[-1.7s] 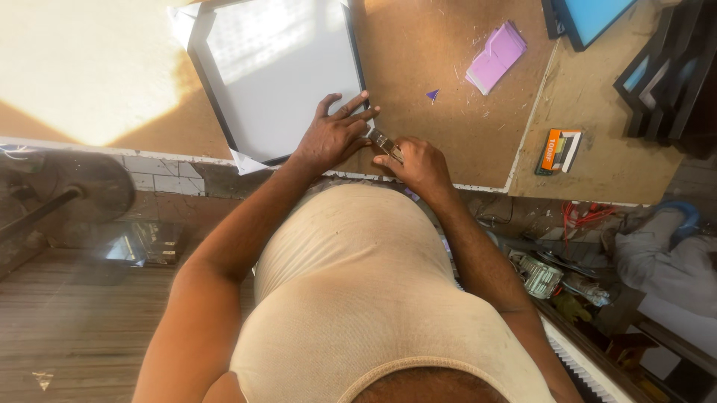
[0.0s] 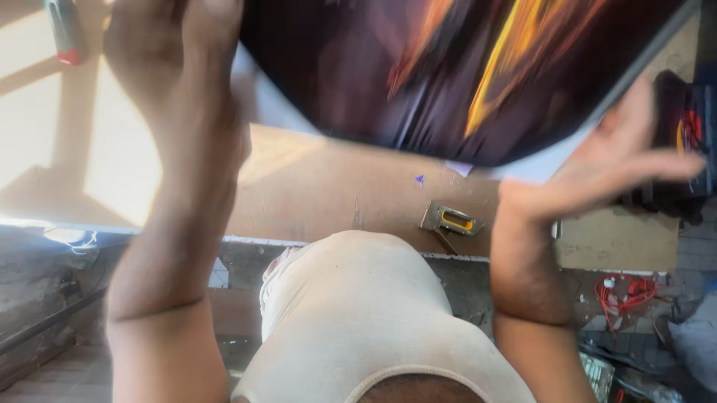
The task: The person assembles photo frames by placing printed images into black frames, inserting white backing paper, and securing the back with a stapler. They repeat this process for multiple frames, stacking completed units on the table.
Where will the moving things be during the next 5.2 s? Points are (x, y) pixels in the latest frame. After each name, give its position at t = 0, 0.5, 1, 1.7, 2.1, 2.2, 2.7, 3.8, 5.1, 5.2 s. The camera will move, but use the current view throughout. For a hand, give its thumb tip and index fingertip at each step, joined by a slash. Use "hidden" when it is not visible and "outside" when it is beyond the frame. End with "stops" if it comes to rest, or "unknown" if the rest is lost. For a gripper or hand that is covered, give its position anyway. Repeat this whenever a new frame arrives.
black framed picture with yellow streaks: (448, 56) outside hidden hidden hidden hidden hidden hidden hidden hidden
black framed sunset tree picture: (689, 129) (689, 129) (689, 129) (689, 129) (689, 129) outside outside (369, 184) (306, 185) (303, 184)
white and purple paper corner protector: hidden hidden hidden hidden hidden hidden hidden (461, 134) (385, 173) (378, 173)
right hand: (653, 183)/(609, 73) outside (529, 38)/(512, 48) (492, 126)/(495, 124) (638, 189)/(638, 205) (662, 201)/(647, 209) (640, 243)/(616, 231) (442, 160)/(458, 142) (405, 183)/(421, 166) (396, 184)/(411, 169)

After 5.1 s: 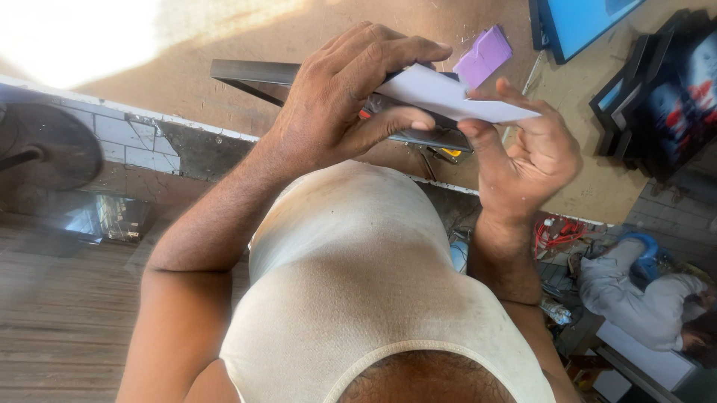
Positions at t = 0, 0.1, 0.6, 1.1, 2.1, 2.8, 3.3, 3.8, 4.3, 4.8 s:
black framed sunset tree picture: (336, 95) (323, 90) (318, 71) outside (300, 34) (304, 60) (307, 41) (321, 19) (390, 5) outside
metal staple gun with yellow handle: (446, 151) (446, 151) (446, 151) (443, 141) (437, 120) (397, 121) (415, 123) (452, 119) (452, 119) hidden
white and purple paper corner protector: (450, 97) (440, 96) (422, 79) (437, 111) (369, 96) (375, 105) (376, 101) (402, 81) (458, 96) hidden
white and purple paper corner protector: hidden hidden hidden hidden hidden hidden hidden (500, 44) (507, 25) (404, 78)
left hand: (423, 126)/(426, 51) (414, 113)/(419, 48) (402, 108)/(392, 82) (414, 134)/(408, 98) (374, 110)/(362, 105) (382, 116)/(368, 109) (347, 127)/(349, 99) (264, 129)/(258, 121) (371, 99)/(362, 49) (387, 101)/(373, 30)
right hand: (466, 116)/(496, 97) (454, 116)/(483, 97) (447, 112)/(470, 100) (454, 98)/(447, 101) (427, 145)/(443, 124) (387, 130)/(407, 134) (396, 134)/(422, 134) (483, 71)/(497, 62) (535, 44)/(532, 47) (423, 102)/(450, 81)

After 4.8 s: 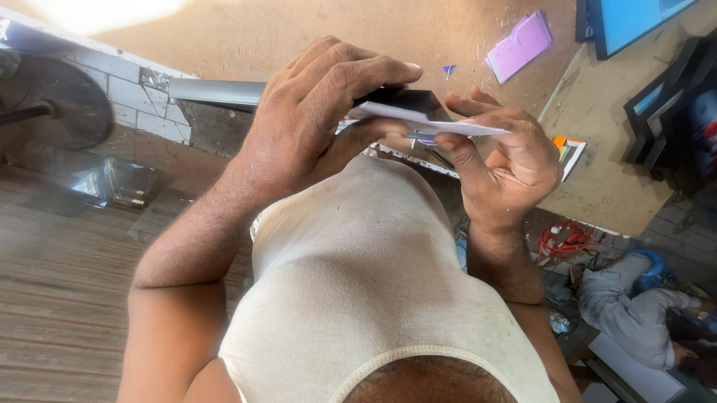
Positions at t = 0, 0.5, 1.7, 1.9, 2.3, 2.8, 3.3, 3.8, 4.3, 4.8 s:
black framed sunset tree picture: (319, 106) (296, 111) (307, 40) (307, 40) (314, 45) (319, 44) (309, 43) (316, 116) (302, 87) (267, 68)
metal staple gun with yellow handle: hidden hidden (454, 136) (438, 136) (416, 119) (420, 122) (450, 153) stops
white and purple paper corner protector: (426, 119) (390, 112) (396, 105) (394, 97) (398, 103) (401, 100) (387, 116) (448, 145) (443, 130) (401, 119)
white and purple paper corner protector: hidden hidden hidden hidden hidden hidden (525, 69) (514, 85) (552, 47) (395, 81)
left hand: (404, 144)/(399, 75) (382, 147)/(386, 122) (395, 125)/(382, 112) (393, 115)/(383, 107) (395, 122)/(386, 109) (397, 124)/(389, 109) (254, 119)/(254, 129) (306, 181)/(303, 162) (362, 103)/(362, 44) (381, 100)/(376, 10)
right hand: (442, 142)/(474, 124) (425, 149)/(447, 135) (429, 159)/(451, 131) (437, 163)/(445, 152) (408, 133)/(425, 136) (404, 128)/(423, 141) (490, 101)/(510, 101) (513, 97)/(517, 93) (564, 113)/(560, 104) (424, 110)/(447, 93)

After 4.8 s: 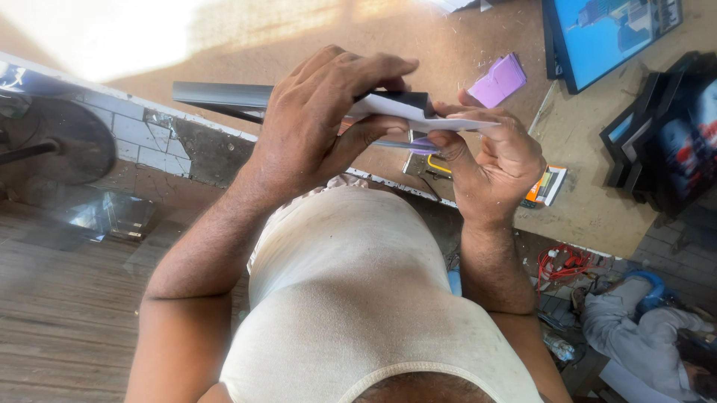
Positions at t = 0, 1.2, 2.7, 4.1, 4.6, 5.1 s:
black framed sunset tree picture: (308, 109) (321, 122) (315, 61) (388, 144) (386, 130) (345, 149)
metal staple gun with yellow handle: (432, 166) (432, 166) (401, 148) (456, 158) stops
white and purple paper corner protector: hidden hidden outside hidden (247, 88) (226, 127)
white and purple paper corner protector: (423, 144) hidden outside hidden hidden hidden
white and purple paper corner protector: (417, 113) (436, 181) (394, 126) (475, 177) (519, 164) hidden
white and purple paper corner protector: hidden hidden (514, 86) (514, 86) (511, 78) (500, 136)
left hand: (405, 129)/(401, 59) (415, 197)/(437, 155) (394, 144)/(383, 137) (379, 119)/(387, 90) (418, 133)/(433, 85) (440, 166)/(444, 100)
right hand: (437, 134)/(456, 119) (431, 146)/(414, 160) (393, 152)/(410, 158) (504, 109)/(502, 106) (478, 104)/(486, 113) (517, 162)/(532, 143)

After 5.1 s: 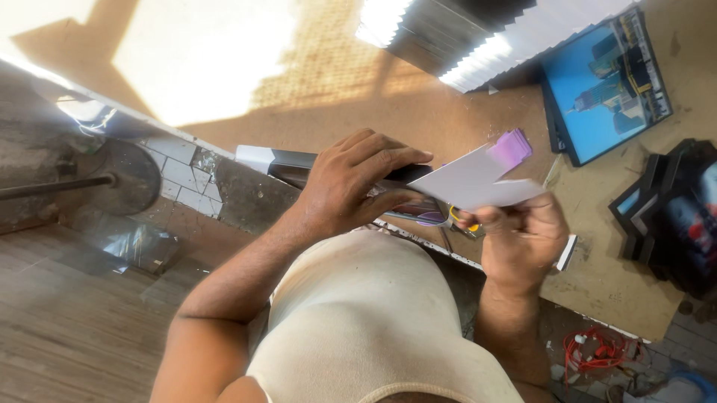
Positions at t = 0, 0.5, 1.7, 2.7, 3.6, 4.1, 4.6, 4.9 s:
black framed sunset tree picture: (342, 182) (351, 184) (333, 122) (328, 118) (338, 117) (350, 117) (468, 138) (537, 103)
metal staple gun with yellow handle: (462, 218) (462, 218) (453, 191) (404, 199) (401, 196) (484, 218) (487, 204) (487, 204)
white and purple paper corner protector: (253, 158) (254, 156) (232, 137) (282, 178) (289, 178) (335, 135) (433, 46) outside
white and purple paper corner protector: hidden hidden hidden (273, 65) (283, 66) (295, 68) (343, 122) (391, 178)
white and purple paper corner protector: hidden hidden (430, 108) (386, 64) (395, 67) (400, 68) (471, 147) (544, 228)
white and purple paper corner protector: (473, 184) (428, 190) (403, 152) (392, 172) (395, 174) (394, 174) (627, 95) outside
left hand: (418, 202)/(420, 150) (402, 189)/(388, 167) (386, 170)/(386, 146) (392, 191)/(383, 179) (389, 189)/(385, 176) (323, 183)/(330, 180) (385, 191)/(381, 167) (426, 129)/(415, 74)
right hand: (488, 206)/(501, 191) (438, 204)/(450, 192) (450, 180)/(467, 170) (393, 199)/(411, 206) (395, 198)/(411, 203) (466, 234)/(485, 222) (477, 225)/(524, 198) (530, 215)/(563, 184)

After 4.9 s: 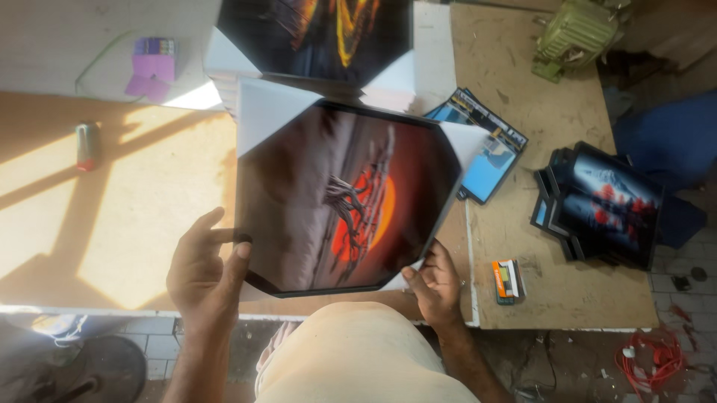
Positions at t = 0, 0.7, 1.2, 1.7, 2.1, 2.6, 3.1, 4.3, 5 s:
black framed sunset tree picture: (342, 196) outside outside outside (315, 33) outside outside outside outside
white and purple paper corner protector: (267, 110) outside outside outside (113, 113) (145, 76) (193, 38) outside outside
white and purple paper corner protector: (253, 291) (228, 27) (231, 38) (238, 158) (355, 219) (404, 120) (432, 91) outside (355, 9)
white and purple paper corner protector: (401, 280) (378, 12) outside (438, 23) outside outside outside hidden hidden
white and purple paper corner protector: (467, 140) hidden hidden hidden outside outside outside hidden hidden
left hand: (250, 246)/(225, 216) outside outside (200, 141)/(157, 22) outside outside outside outside (214, 110)/(222, 105)
right hand: (407, 272)/(421, 238) outside outside (284, 91)/(393, 76) (392, 66)/(433, 43) (385, 54)/outside (437, 94)/outside outside/(422, 15) (327, 140)/(345, 122)

